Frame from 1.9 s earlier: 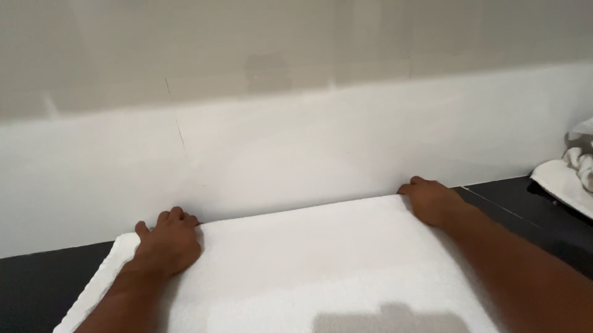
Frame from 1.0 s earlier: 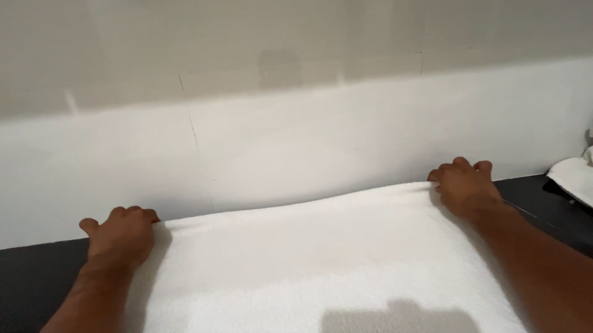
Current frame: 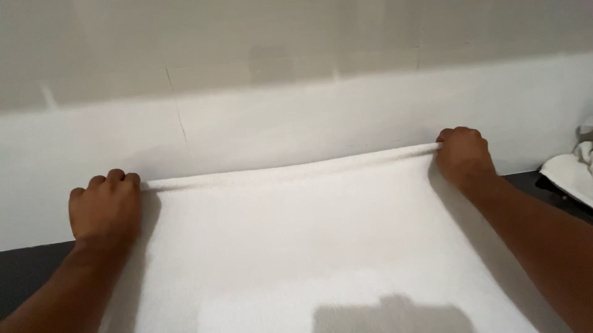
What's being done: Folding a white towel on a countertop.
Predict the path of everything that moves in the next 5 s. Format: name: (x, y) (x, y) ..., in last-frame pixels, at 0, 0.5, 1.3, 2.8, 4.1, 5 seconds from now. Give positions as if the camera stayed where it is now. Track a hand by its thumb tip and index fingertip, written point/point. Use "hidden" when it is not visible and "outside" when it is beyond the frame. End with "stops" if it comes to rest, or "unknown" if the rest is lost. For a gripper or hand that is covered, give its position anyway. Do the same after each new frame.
white towel: (306, 268) (307, 275) (324, 305) (342, 312) stops
left hand: (125, 205)/(125, 192) (118, 211)/(126, 200) (114, 306)/(119, 286) (251, 277)/(228, 259) (244, 276)/(220, 259) (381, 258)/(367, 238)
right hand: (447, 150)/(443, 148) (462, 165)/(456, 163) (502, 245)/(502, 237) (401, 237)/(414, 222) (381, 253)/(379, 235) (381, 252)/(373, 235)

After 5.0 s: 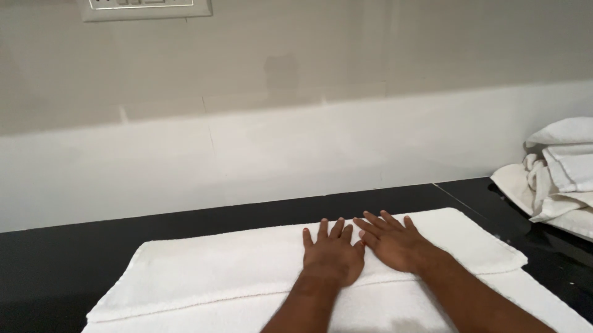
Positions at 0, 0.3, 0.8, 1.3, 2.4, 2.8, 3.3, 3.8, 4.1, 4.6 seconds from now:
white towel: (329, 291) (329, 291) (329, 291) (329, 291) (329, 291) (323, 293) (320, 287) (310, 267) stops
left hand: (359, 241)/(349, 223) (332, 241)/(321, 226) (210, 249)/(198, 238) (192, 244)/(182, 226) (150, 254)/(144, 260) (157, 252)/(155, 246) (159, 243)/(156, 236) (157, 232)/(157, 226) (155, 229)/(155, 225) (229, 197)/(225, 193)
right hand: (361, 236)/(357, 221) (362, 236)/(358, 221) (364, 236)/(362, 223) (365, 235)/(363, 220) (439, 219)/(456, 208) (408, 228)/(412, 212) (403, 221)/(406, 204) (392, 205)/(396, 191) (388, 200)/(392, 184) (354, 197)/(358, 186)

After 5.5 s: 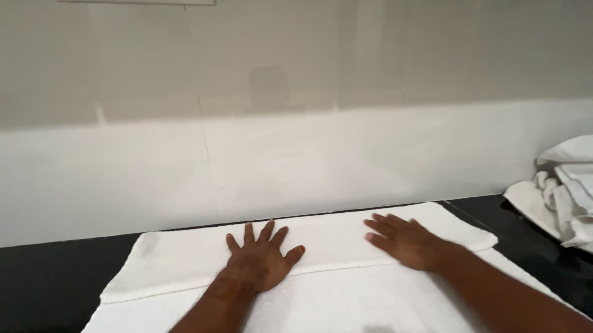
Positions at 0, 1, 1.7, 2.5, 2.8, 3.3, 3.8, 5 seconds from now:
left hand: (302, 250)/(285, 230) (248, 239)/(231, 225) (314, 242)/(292, 217) (189, 276)/(161, 268) (256, 244)/(226, 229) (306, 275)/(281, 253) (306, 273)/(282, 252) (305, 270)/(281, 248)
right hand: (370, 239)/(371, 221) (356, 239)/(358, 225) (337, 253)/(338, 228) (335, 269)/(335, 240) (333, 270)/(334, 241) (336, 268)/(336, 239) (417, 257)/(410, 234) (461, 258)/(467, 228)

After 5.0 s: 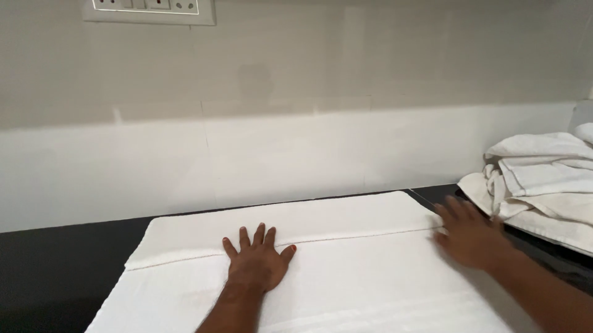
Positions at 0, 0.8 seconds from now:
left hand: (291, 247)/(271, 230) (253, 242)/(232, 231)
right hand: (427, 236)/(435, 210) (329, 248)/(336, 228)

